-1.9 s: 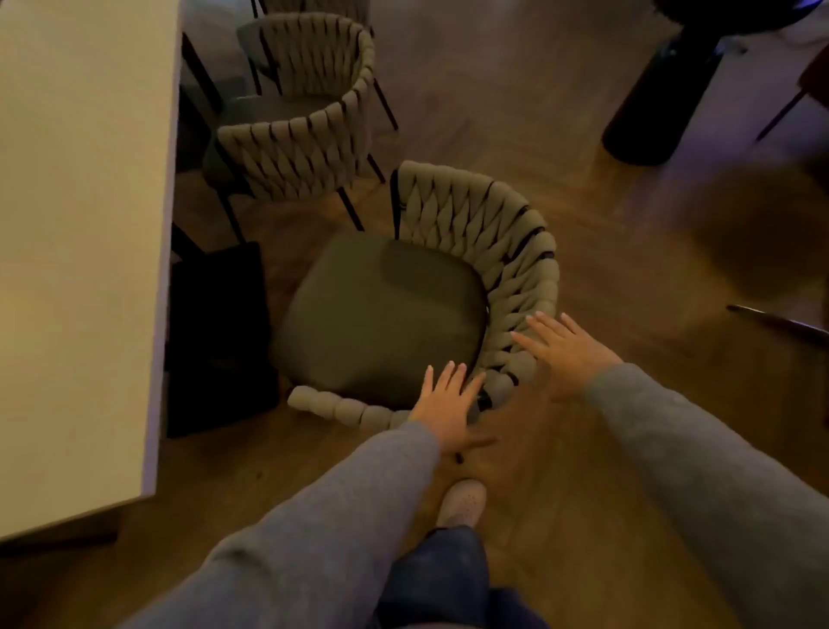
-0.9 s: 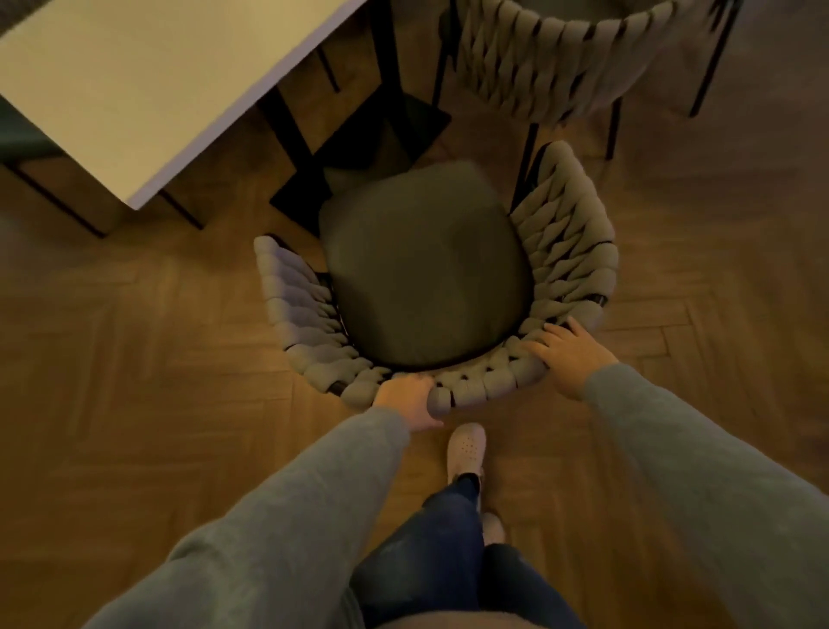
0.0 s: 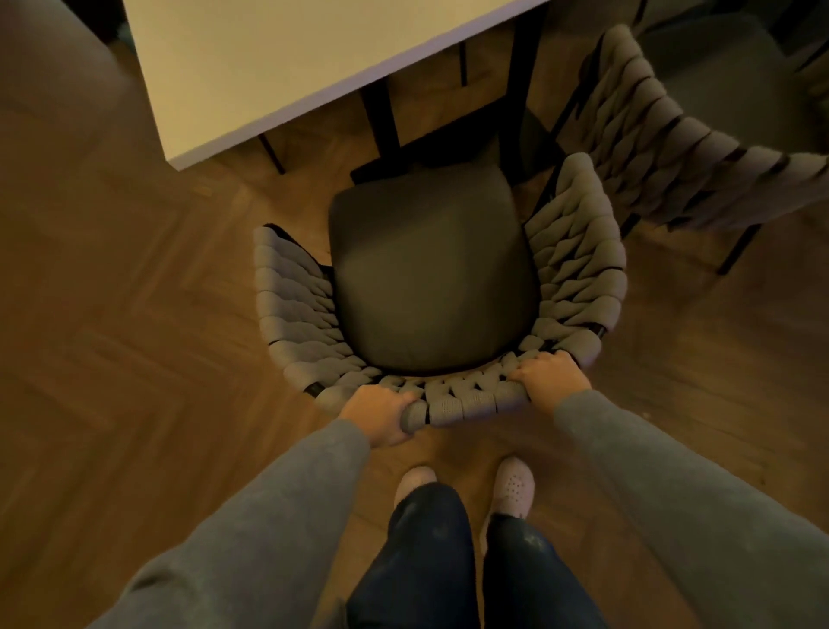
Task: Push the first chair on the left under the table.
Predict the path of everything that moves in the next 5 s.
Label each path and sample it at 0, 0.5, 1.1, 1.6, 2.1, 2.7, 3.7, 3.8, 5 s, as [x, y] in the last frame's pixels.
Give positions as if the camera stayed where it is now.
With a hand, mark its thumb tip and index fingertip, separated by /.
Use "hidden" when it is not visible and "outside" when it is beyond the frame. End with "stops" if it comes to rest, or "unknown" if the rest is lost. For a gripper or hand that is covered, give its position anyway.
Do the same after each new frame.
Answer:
woven chair with olive seat: [440, 288] [422, 251] [419, 251] [422, 234] [424, 201] [397, 186] [399, 187] [403, 188] [392, 187]
left hand: [418, 421]/[420, 388] [424, 372]/[420, 342] [389, 372]/[407, 341] [404, 346]/[420, 323] [409, 290]/[424, 273] [373, 268]/[390, 253] [377, 271]/[394, 254] [381, 269]/[399, 253] [485, 215]/[464, 171]
right hand: [526, 388]/[507, 370] [519, 318]/[498, 309] [517, 319]/[502, 311] [527, 292]/[506, 286] [523, 240]/[507, 237] [484, 220]/[468, 217] [488, 223]/[476, 222] [494, 221]/[476, 221] [540, 185]/[522, 134]

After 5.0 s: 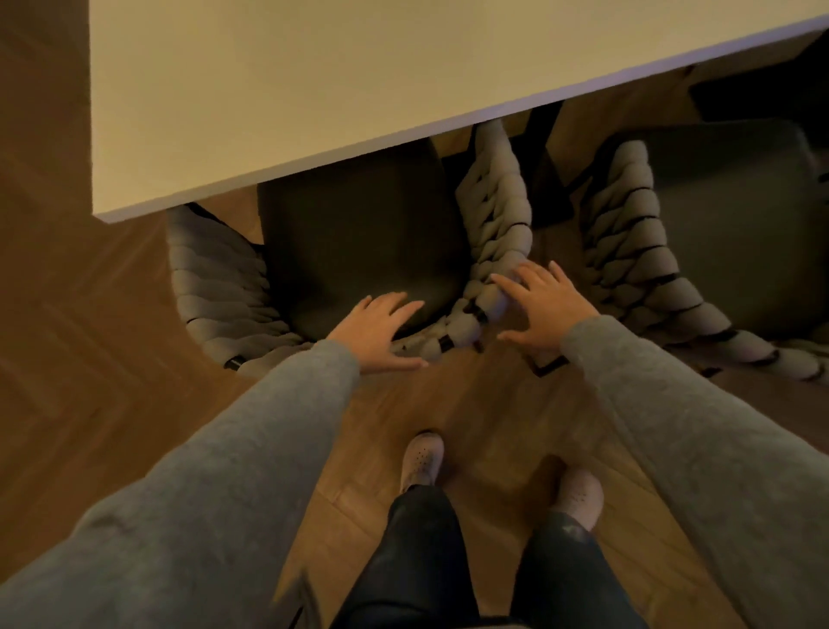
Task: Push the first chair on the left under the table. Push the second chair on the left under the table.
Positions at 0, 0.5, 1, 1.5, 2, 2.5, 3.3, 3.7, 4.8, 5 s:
woven chair with olive seat: [719, 246] [719, 246] [689, 247] [670, 255] [662, 258] [676, 254] [661, 225] [633, 201] [632, 184] [626, 177]
left hand: [427, 362]/[420, 296] [739, 390]/[744, 316] [787, 385]/[780, 349] [785, 390]/[773, 366] [800, 397]/[785, 376] [791, 382]/[784, 359] [745, 329]/[743, 308] [697, 304]/[691, 285] [663, 286]/[665, 261] [719, 291]/[677, 249]
right hand: [497, 334]/[491, 269] [828, 380]/[815, 300] outside outside outside outside outside outside/[806, 253] [808, 252]/[772, 218] outside/[820, 213]

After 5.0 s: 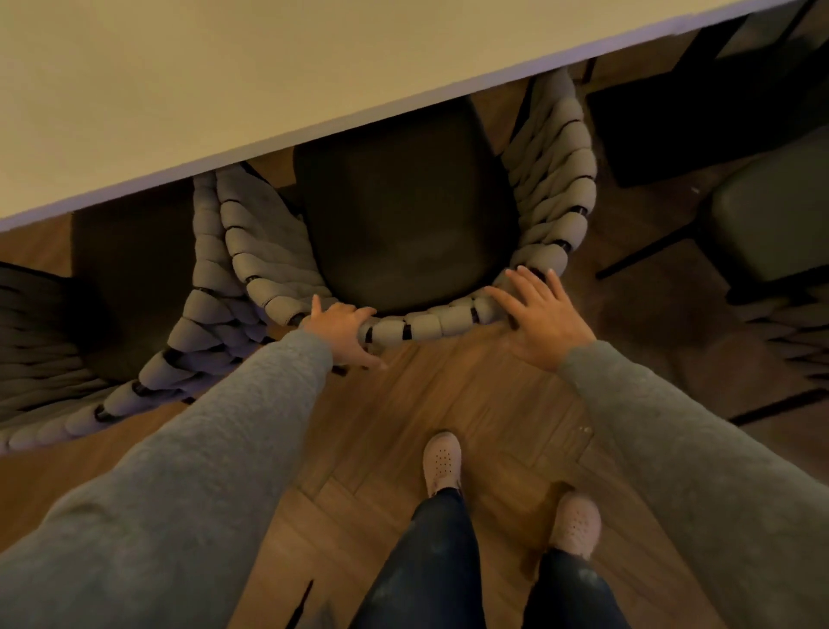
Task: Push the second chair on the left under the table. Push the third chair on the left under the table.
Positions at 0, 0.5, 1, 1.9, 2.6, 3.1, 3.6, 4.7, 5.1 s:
woven chair with olive seat: [777, 246] [777, 246] [777, 246] outside outside [795, 234] [758, 232] [692, 170] [682, 156]
left hand: [389, 359]/[378, 308] [695, 385]/[668, 303] outside outside outside outside outside [792, 262]/[785, 244] [754, 234]/[749, 218]
right hand: [506, 338]/[487, 281] [818, 408]/outside outside outside outside outside outside outside outside

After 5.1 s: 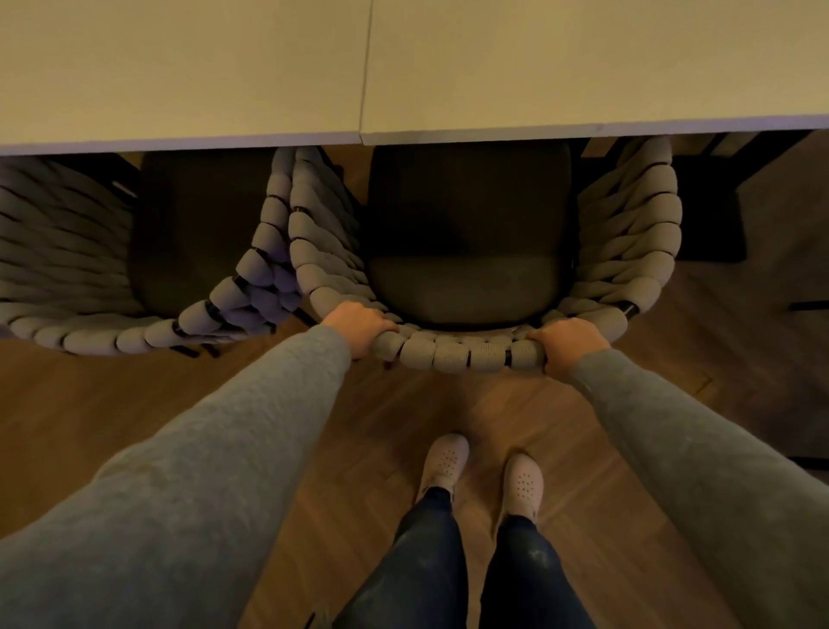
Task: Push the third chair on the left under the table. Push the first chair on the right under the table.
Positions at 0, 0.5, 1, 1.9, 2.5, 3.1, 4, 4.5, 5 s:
woven chair with olive seat: [474, 246] [473, 237] [470, 235] [514, 244] stops
left hand: [378, 341]/[398, 325] [374, 319]/[393, 305] [392, 357]/[401, 307] outside outside outside outside outside outside
right hand: [538, 355]/[523, 342] [531, 340]/[518, 327] [528, 355]/[513, 312] outside outside outside outside outside outside

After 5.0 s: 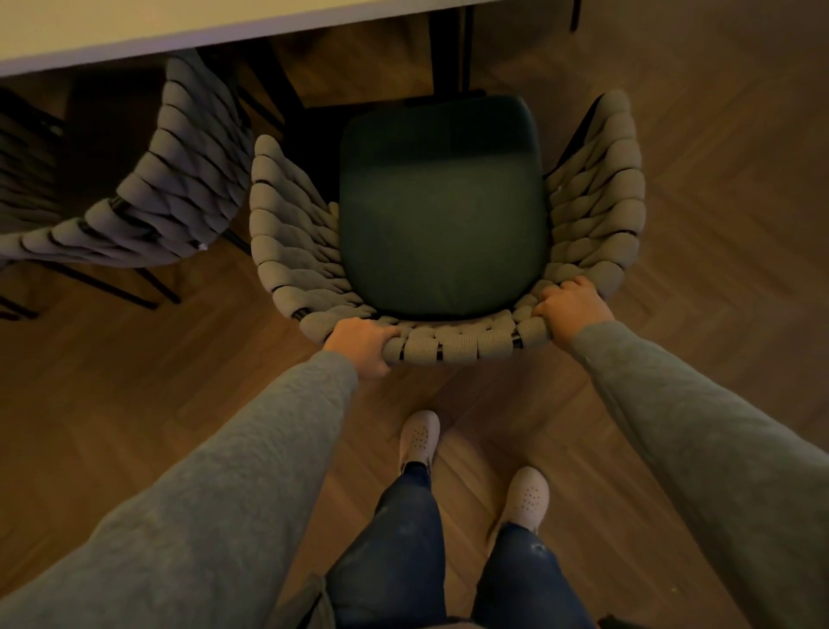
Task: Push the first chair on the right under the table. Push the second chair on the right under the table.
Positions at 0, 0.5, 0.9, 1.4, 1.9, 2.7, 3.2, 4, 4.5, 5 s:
woven chair with teal green seat: [447, 227] [439, 226] [438, 214] [412, 206] [382, 172] [374, 146] [371, 146] [363, 155] stops
left hand: [394, 355]/[400, 339] [384, 352]/[390, 339] [370, 328]/[378, 316] [328, 315]/[338, 303] [311, 280]/[322, 269] [298, 232]/[311, 222] [305, 240]/[308, 222] [601, 159]/[602, 114] outside outside
right hand: [543, 329]/[531, 315] [534, 332]/[518, 320] [524, 319]/[514, 310] [481, 305]/[470, 296] [456, 255]/[445, 245] [436, 216]/[427, 202] [443, 216]/[421, 184] [702, 151]/[691, 76] outside outside

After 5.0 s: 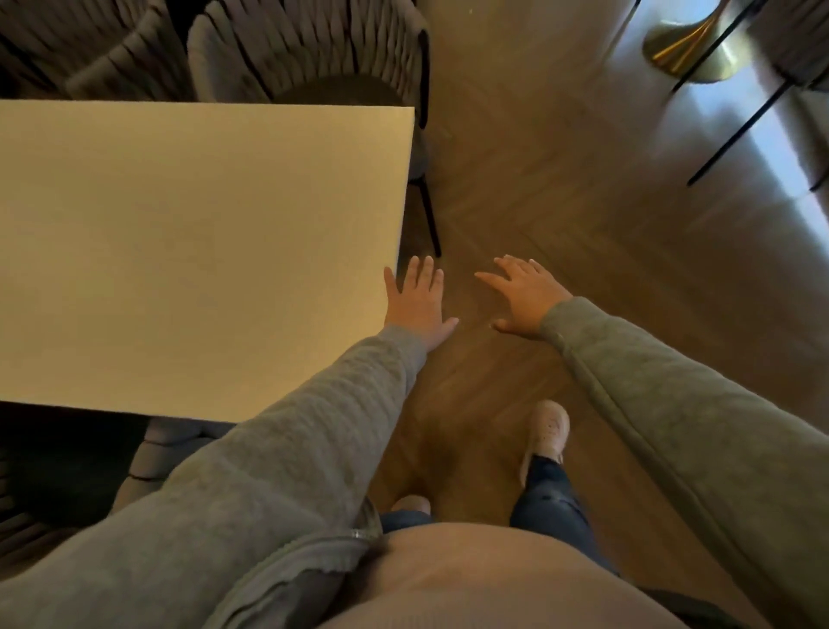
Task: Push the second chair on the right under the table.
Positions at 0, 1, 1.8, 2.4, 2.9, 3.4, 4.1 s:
left hand: [457, 316]/[436, 267] [478, 72]/[447, 52] outside outside outside outside outside
right hand: [491, 321]/[477, 265] [515, 61]/[483, 36] outside outside outside/[296, 1] stops

